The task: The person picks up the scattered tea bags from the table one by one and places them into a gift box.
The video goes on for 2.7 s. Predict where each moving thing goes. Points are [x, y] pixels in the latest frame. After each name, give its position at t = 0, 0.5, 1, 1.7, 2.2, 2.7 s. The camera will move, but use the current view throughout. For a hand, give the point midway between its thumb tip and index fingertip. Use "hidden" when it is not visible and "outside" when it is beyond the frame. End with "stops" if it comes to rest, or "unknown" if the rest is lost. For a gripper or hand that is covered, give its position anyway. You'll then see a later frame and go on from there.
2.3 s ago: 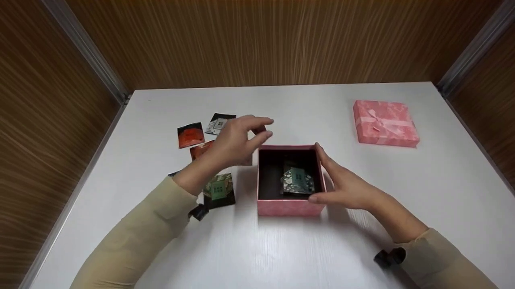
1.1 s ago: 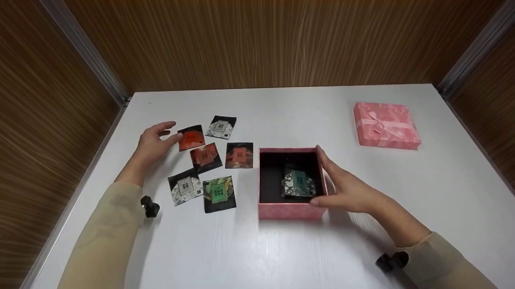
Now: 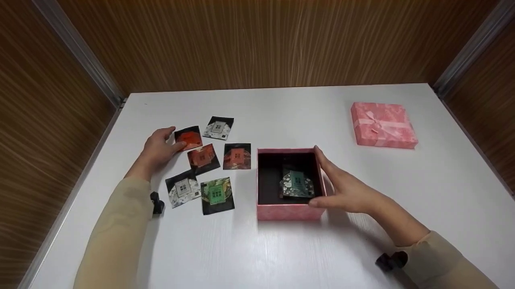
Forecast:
orange and black tea bag: [188, 138] [188, 138] [187, 138] [185, 138] [182, 137] [177, 124]
left hand: [184, 133] [186, 133] [187, 134] [185, 132] [181, 130] [180, 117]

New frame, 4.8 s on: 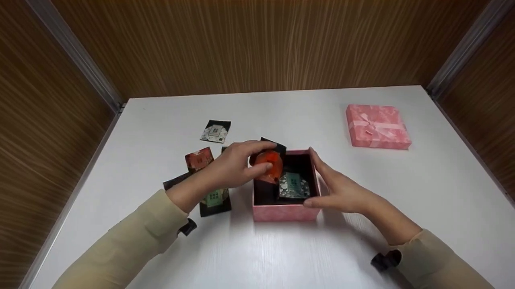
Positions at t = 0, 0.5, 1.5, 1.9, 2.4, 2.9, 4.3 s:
orange and black tea bag: [270, 161] [279, 166] [292, 184] stops
left hand: [279, 154] [285, 161] [293, 183] [289, 184] [292, 183] [283, 141] [196, 149]

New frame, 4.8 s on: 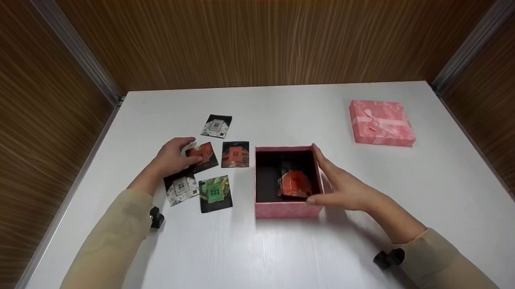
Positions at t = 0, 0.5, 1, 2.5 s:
red and black tea bag: [202, 157] [202, 157] [202, 156] [198, 139]
left hand: [203, 146] [204, 150] [203, 152] [202, 129]

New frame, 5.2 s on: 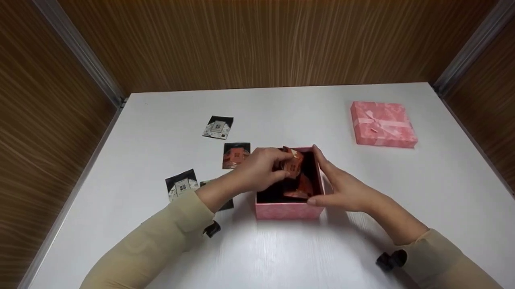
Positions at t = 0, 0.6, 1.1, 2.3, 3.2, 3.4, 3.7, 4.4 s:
red and black tea bag: [289, 165] [292, 172] [294, 176] [296, 179] stops
left hand: [296, 164] [298, 172] [298, 179] [270, 134] [192, 164] [188, 172] [187, 178] [188, 181]

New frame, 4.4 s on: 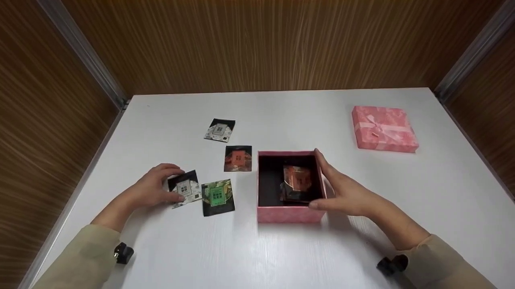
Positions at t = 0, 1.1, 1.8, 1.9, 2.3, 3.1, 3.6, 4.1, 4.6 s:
white and black tea bag: [185, 189] [182, 177] [184, 160] [188, 156] [195, 145] [215, 145] [245, 140] [278, 158] [286, 176]
left hand: [189, 183] [187, 171] [188, 155] [191, 155] [194, 152] [216, 140] [247, 139] [281, 157] [293, 172]

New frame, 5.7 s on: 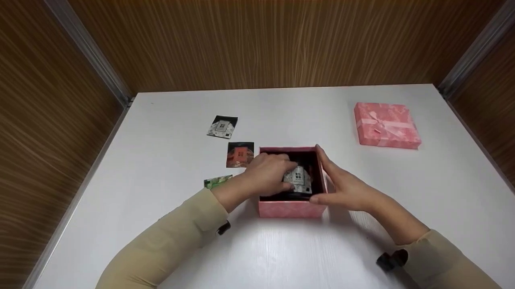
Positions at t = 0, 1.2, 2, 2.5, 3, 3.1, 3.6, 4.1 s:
green and black tea bag: [216, 182] [216, 182] [216, 182] [216, 182] [214, 193] [215, 192] [215, 190] [217, 184]
left hand: [300, 175] [301, 161] [229, 147] [227, 176] [226, 185] [226, 186] [226, 185] [226, 181]

